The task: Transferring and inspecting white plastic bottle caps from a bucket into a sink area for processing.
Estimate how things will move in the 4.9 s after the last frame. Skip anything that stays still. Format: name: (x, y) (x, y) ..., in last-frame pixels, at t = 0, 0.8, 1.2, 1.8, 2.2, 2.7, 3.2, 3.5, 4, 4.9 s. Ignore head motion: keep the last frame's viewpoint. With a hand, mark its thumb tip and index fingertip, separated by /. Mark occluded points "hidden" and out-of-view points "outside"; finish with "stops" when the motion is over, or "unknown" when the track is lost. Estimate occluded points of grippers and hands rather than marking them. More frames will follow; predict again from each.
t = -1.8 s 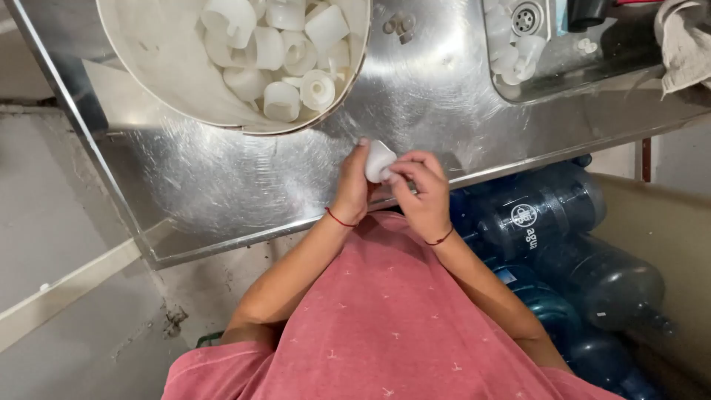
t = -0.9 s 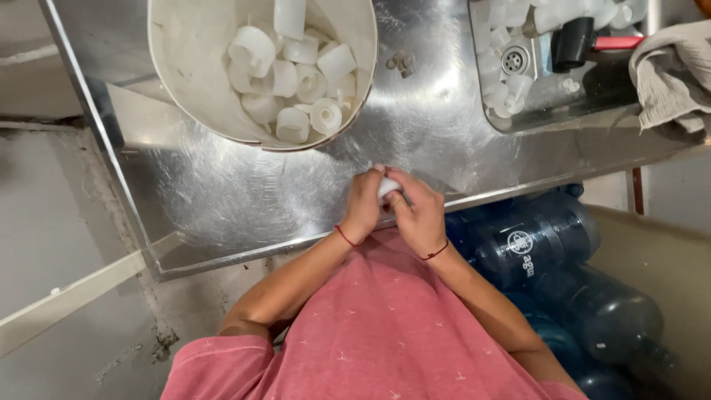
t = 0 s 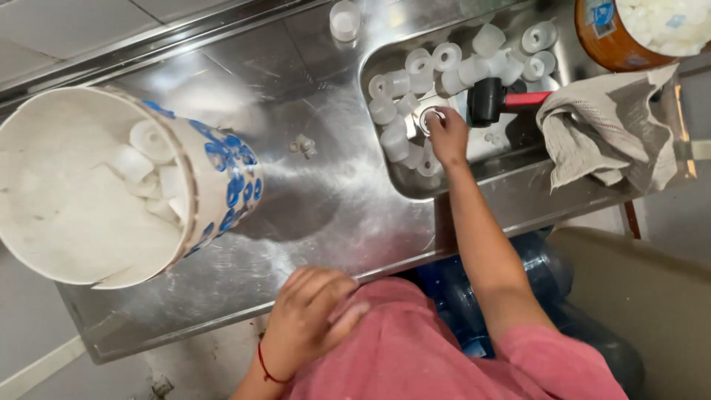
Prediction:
white plastic bottle cap: (432, 120) (321, 240) (300, 260) (282, 261) (271, 283) (198, 336) (181, 183) hidden hidden hidden
white plastic bottle cap: hidden hidden hidden hidden hidden hidden hidden hidden (440, 72) (291, 275)
small translucent plastic plug: hidden hidden (305, 145) (281, 278) hidden hidden hidden hidden hidden hidden
left hand: (366, 304)/(353, 289) (337, 246)/(319, 229) (304, 266)/(295, 251) (281, 241)/(290, 252) (268, 269)/(286, 278) (219, 368)/(164, 343) (329, 219)/(326, 206) (338, 191)/(332, 179) (366, 214)/(362, 206) (310, 284)/(288, 255)
right hand: (431, 115)/(431, 111) (321, 162)/(327, 160) (311, 152)/(311, 141) (262, 280)/(278, 263) (256, 296)/(252, 270) (273, 299)/(276, 258) (411, 243)/(409, 233) (438, 149)/(440, 142) (431, 81)/(435, 85) (302, 148)/(323, 144)

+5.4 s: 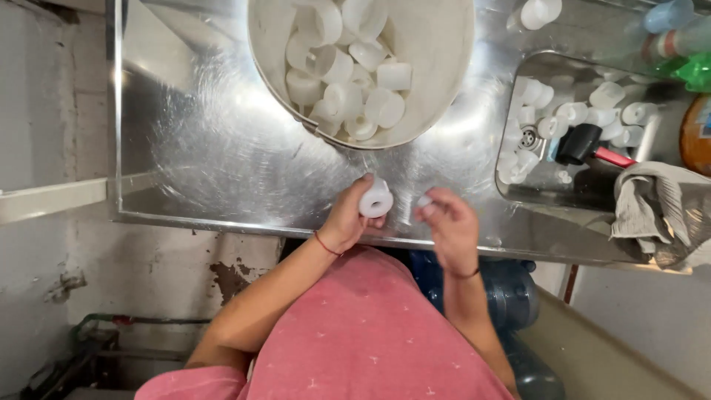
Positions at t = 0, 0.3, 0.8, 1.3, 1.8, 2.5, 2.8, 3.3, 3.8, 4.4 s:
white plastic bottle cap: (375, 200) (393, 210) (380, 219) (426, 70) hidden hidden hidden hidden hidden hidden
white plastic bottle cap: hidden hidden hidden hidden (568, 112) (568, 112) (551, 107) (559, 165) (461, 191) (389, 124)
small translucent plastic plug: (424, 201) (395, 223) hidden hidden hidden hidden hidden hidden hidden hidden
small translucent plastic plug: hidden hidden hidden hidden (443, 90) (573, 239) (584, 263) (573, 190) hidden hidden
left hand: (371, 175)/(384, 193) (399, 190)/(401, 204) (376, 207)/(377, 224) (401, 213)/(349, 138) (446, 107)/(447, 102) (560, 119)/(561, 113) (531, 104)/(536, 106) (563, 146)/(555, 167) (460, 175)/(452, 194) (378, 192)/(293, 79)
right hand: (426, 207)/(431, 194) (390, 225)/(401, 215) (369, 225)/(380, 199) (462, 242)/(455, 236) (521, 229)/(512, 228) (580, 240)/(575, 232) (585, 268)/(587, 257) (574, 195)/(580, 191) (461, 205)/(470, 173) (446, 224)/(453, 203)

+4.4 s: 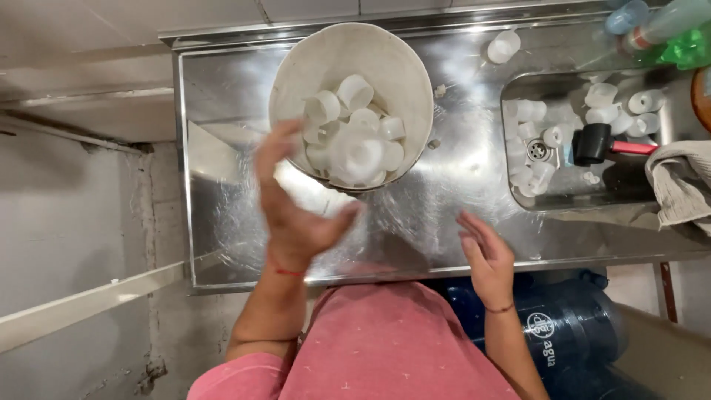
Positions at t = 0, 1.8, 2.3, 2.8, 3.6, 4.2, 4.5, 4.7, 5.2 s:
left hand: (366, 203)/(292, 141) (461, 214)/(448, 216) (468, 207)/(454, 208) (460, 207)/(448, 202) (463, 205)/(450, 204) (467, 206)/(454, 205) (465, 204)/(452, 205) (465, 203)/(453, 204) (495, 208)/(489, 181)
right hand: (464, 238)/(466, 217) outside outside outside/(708, 105) (454, 133)/(465, 118) (552, 153)/(550, 150) (475, 130)/(477, 124) (525, 126)/(524, 124) (559, 150)/(560, 145)

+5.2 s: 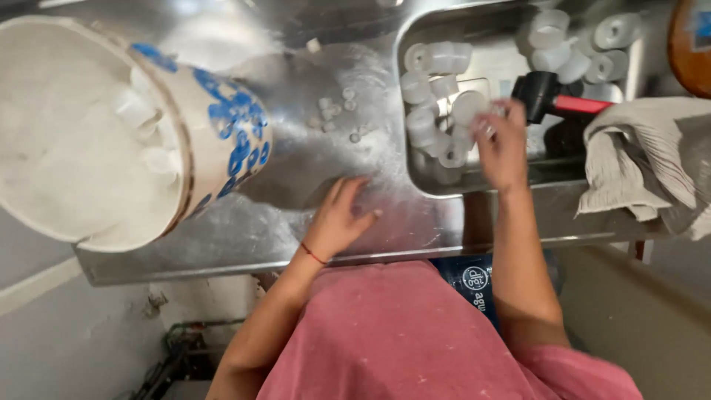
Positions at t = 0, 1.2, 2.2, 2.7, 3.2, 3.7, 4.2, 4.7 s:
white plastic bottle cap: (471, 109) (295, 242) (205, 291) (43, 231) hidden hidden hidden hidden
white plastic bottle cap: hidden hidden hidden hidden (422, 134) (432, 119) (405, 171) (288, 249)
small translucent plastic plug: hidden hidden hidden hidden (365, 138) (483, 219) (435, 226) hidden
left hand: (374, 215)/(367, 184) (291, 246)/(295, 240) (201, 288)/(220, 284) (94, 266)/(0, 247) (342, 255)/(340, 248) (424, 141)/(441, 132) (394, 156)/(403, 169) (292, 229)/(304, 236)
right hand: (468, 132)/(470, 125) (359, 186)/(361, 173) (213, 294)/(200, 283) (333, 288)/(340, 268) (366, 145)/(364, 128) (483, 219)/(479, 206) (430, 228)/(439, 220) (277, 276)/(293, 227)

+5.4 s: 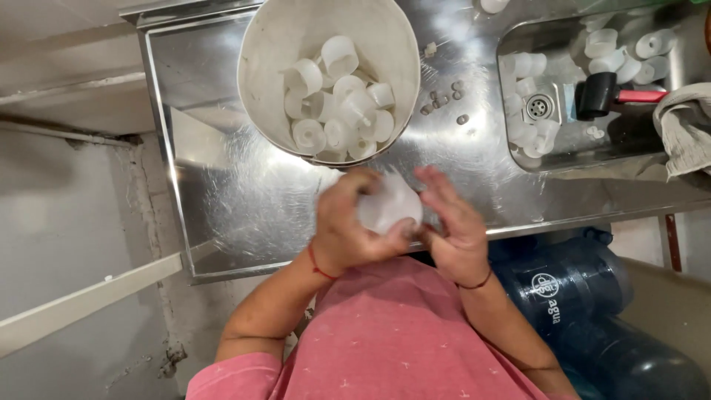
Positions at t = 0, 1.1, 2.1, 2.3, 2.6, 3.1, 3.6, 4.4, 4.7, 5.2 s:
white plastic bottle cap: hidden (575, 114) (575, 124) (556, 132) (471, 177) (395, 211) (333, 91) hidden hidden hidden
small translucent plastic plug: (462, 119) (518, 175) (612, 188) (600, 191) (478, 191) hidden hidden hidden hidden hidden
small translucent plastic plug: hidden hidden hidden hidden hidden hidden hidden hidden (507, 104) (632, 198)
left hand: (409, 217)/(376, 187) (529, 174)/(532, 161) (574, 141)/(574, 114) (560, 144)/(563, 107) (465, 158)/(482, 156) (393, 195)/(396, 178) (357, 113)/(276, 62) (456, 89)/(449, 84) (517, 114)/(517, 97) (530, 156)/(530, 147)
right hand: (412, 222)/(422, 190) (543, 177)/(540, 163) (616, 187)/(621, 177) (605, 190)/(608, 180) (490, 192)/(494, 184) (388, 216)/(388, 195) (455, 216)/(454, 196) (579, 190)/(575, 181) (581, 160)/(577, 150) (636, 200)/(631, 192)

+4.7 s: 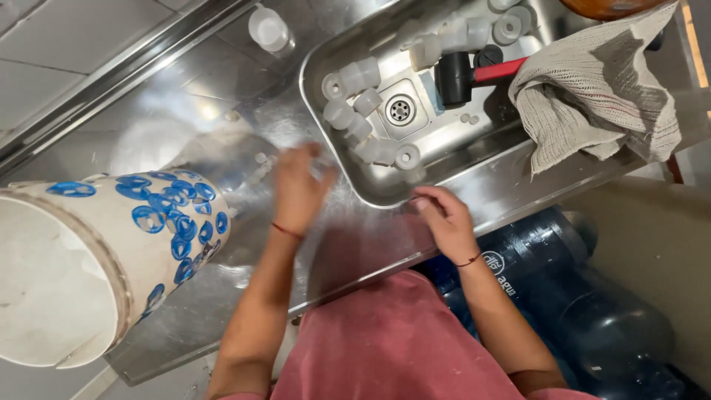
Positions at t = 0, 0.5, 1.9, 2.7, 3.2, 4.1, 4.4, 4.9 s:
white plastic bottle cap: (408, 157) (406, 155) (178, 361) (42, 277) hidden hidden hidden hidden
white plastic bottle cap: (380, 151) (380, 151) (380, 151) (380, 151) (380, 151) (401, 152) (346, 228) (229, 326)
small translucent plastic plug: (319, 167) (494, 216) hidden hidden hidden hidden hidden hidden
small translucent plastic plug: hidden hidden hidden hidden hidden (478, 211) (379, 242) hidden
left hand: (334, 173)/(328, 156) (410, 168)/(408, 158) (182, 345)/(199, 349) (231, 324)/(222, 314) (265, 141)/(256, 141) (399, 175)/(400, 136) (334, 229)/(355, 194) (233, 313)/(243, 266)
right hand: (416, 202)/(413, 189) (498, 219)/(494, 208) (191, 361)/(179, 343) (356, 301)/(354, 288) (425, 247)/(423, 233) (475, 217)/(480, 204) (380, 247)/(378, 231) (230, 341)/(221, 298)

